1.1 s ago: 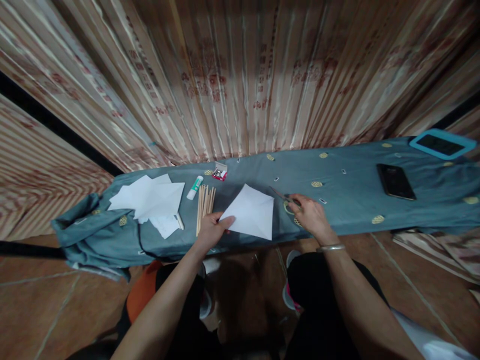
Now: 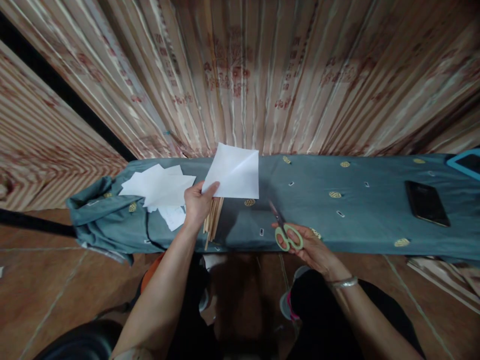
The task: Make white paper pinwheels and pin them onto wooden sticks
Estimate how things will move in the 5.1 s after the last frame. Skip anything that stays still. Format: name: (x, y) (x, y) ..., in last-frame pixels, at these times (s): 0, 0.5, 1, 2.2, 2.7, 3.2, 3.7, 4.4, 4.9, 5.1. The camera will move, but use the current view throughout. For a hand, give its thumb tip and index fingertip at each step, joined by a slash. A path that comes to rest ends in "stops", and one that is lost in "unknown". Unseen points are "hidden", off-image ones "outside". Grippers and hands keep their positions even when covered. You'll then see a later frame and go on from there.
creased white paper square: (235, 172) (247, 181) (255, 186) (257, 189) (259, 192) (261, 193) stops
left hand: (218, 184)/(215, 193) (229, 191)/(226, 197) (236, 194)/(232, 200) (241, 197)/(236, 203) (244, 199)/(239, 204) (249, 201)/(241, 206) (248, 201)/(241, 206) (249, 203)/(241, 209) stops
right hand: (286, 230)/(274, 228) (278, 247)/(266, 237) (277, 246)/(267, 236) (276, 246)/(268, 237) stops

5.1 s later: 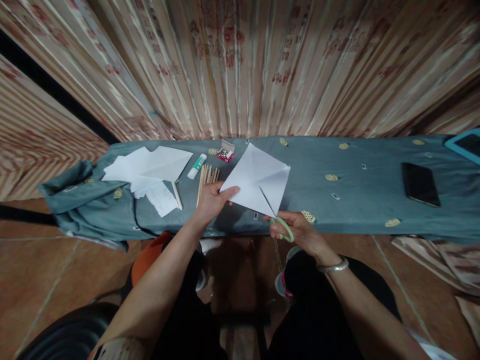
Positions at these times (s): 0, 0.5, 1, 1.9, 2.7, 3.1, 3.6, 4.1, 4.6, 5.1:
creased white paper square: (256, 178) (256, 179) (256, 179) (242, 173) (265, 213) (272, 180) (250, 178) (225, 161) (233, 162) (236, 164)
green-handled scissors: (275, 216) (276, 216) (275, 216) (306, 214) (295, 198) (307, 186) (282, 189) (260, 221) (253, 219) (255, 218)
left hand: (242, 189)/(234, 195) (242, 189)/(235, 196) (243, 189)/(236, 196) (227, 184)/(221, 189) (248, 210)/(240, 214) (249, 198)/(245, 178) (256, 196)/(248, 181) (234, 177)/(225, 170) (239, 179)/(230, 169) (242, 181)/(228, 166)
right hand: (268, 228)/(262, 223) (269, 227)/(263, 223) (268, 227)/(263, 224) (305, 221)/(290, 216) (283, 208)/(286, 195) (288, 190)/(297, 185) (266, 190)/(272, 187) (249, 226)/(248, 222) (243, 227)/(243, 227) (245, 225)/(244, 224)

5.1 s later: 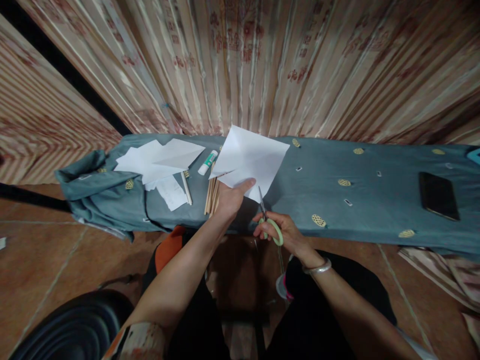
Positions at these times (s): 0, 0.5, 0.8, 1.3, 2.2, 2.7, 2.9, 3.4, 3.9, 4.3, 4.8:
creased white paper square: (251, 162) (250, 162) (249, 162) (248, 163) (257, 169) (260, 172) stops
left hand: (256, 179)/(241, 164) (256, 179)/(243, 163) (255, 179)/(242, 163) (251, 179)/(240, 165) (257, 186)/(248, 173) (259, 189)/(251, 177) stops

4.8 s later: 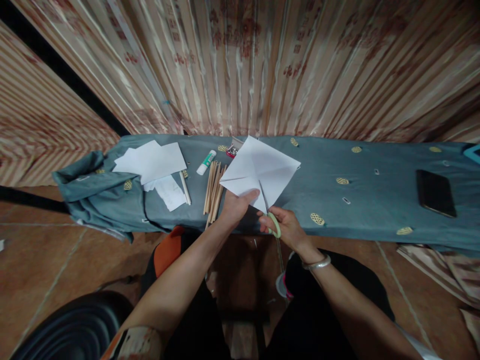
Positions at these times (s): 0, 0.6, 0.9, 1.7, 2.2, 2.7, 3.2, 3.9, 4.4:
creased white paper square: (259, 172) (257, 171) (243, 166) (266, 211) (267, 185) (247, 184) (234, 162) (245, 167) (243, 166)
green-handled scissors: (268, 210) (268, 210) (276, 222) (298, 200) (305, 192) (285, 195) (267, 226) (265, 220) (264, 220)
left hand: (259, 191)/(251, 179) (259, 190)/(251, 178) (245, 182)/(237, 170) (248, 217)/(246, 218) (259, 209)/(260, 201) (250, 195)/(242, 185) (241, 180)/(231, 167) (249, 185)/(240, 172) (247, 185)/(238, 172)
right hand: (257, 220)/(260, 221) (257, 219)/(258, 221) (270, 231)/(267, 232) (283, 210)/(283, 201) (286, 193)/(290, 189) (270, 198)/(272, 195) (257, 233)/(254, 230) (256, 227)/(253, 228) (255, 228)/(253, 228)

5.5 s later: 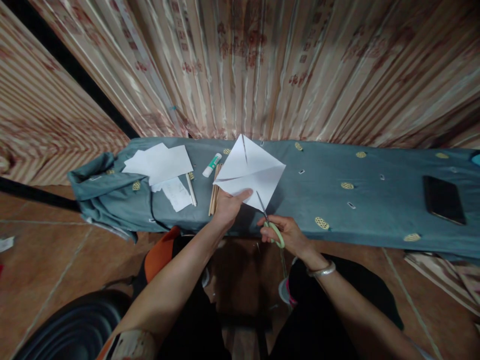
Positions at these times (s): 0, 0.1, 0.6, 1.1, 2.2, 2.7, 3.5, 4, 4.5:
creased white paper square: (250, 172) (250, 172) (251, 175) (252, 176) (257, 178) (258, 179) (254, 179) (250, 180) (272, 204)
green-handled scissors: (269, 221) (269, 221) (269, 220) (269, 218) (270, 216) (270, 217) (270, 219) (311, 210) (307, 203)
left hand: (255, 190)/(245, 176) (255, 189)/(245, 176) (257, 192)/(248, 179) (257, 193)/(249, 179) (259, 197)/(250, 184) (259, 197)/(251, 185) (257, 195)/(248, 181) (253, 194)/(246, 182) (264, 206)/(263, 203)
right hand: (257, 231)/(258, 229) (257, 231)/(258, 229) (257, 228)/(257, 227) (257, 226)/(257, 225) (258, 226)/(258, 225) (258, 225)/(260, 228) (258, 227)/(259, 230) (297, 214)/(295, 210) (292, 210)/(293, 204)

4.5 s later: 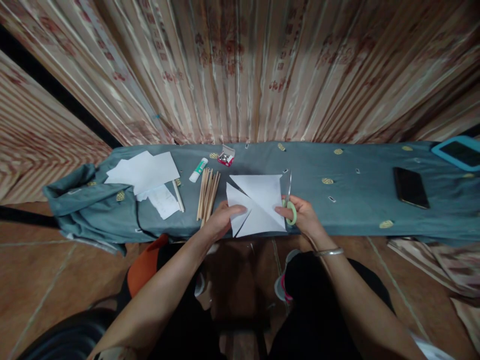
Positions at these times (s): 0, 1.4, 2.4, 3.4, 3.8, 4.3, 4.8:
creased white paper square: (256, 204) (233, 175) (234, 177) (238, 178) (242, 180) (245, 183) (247, 183)
green-handled scissors: (289, 201) (260, 224) (258, 222) (258, 220) stops
left hand: (248, 207)/(247, 204) (240, 191)/(229, 174) (242, 191)/(229, 174) (243, 195)/(234, 182) (246, 198)/(239, 184) (248, 201)/(241, 188) (248, 201)/(241, 188)
right hand: (275, 208)/(277, 202) (253, 229)/(250, 235) (250, 231)/(251, 234) (249, 232)/(250, 231) (248, 230)/(250, 229) (249, 229)/(251, 230) (250, 229)/(254, 228)

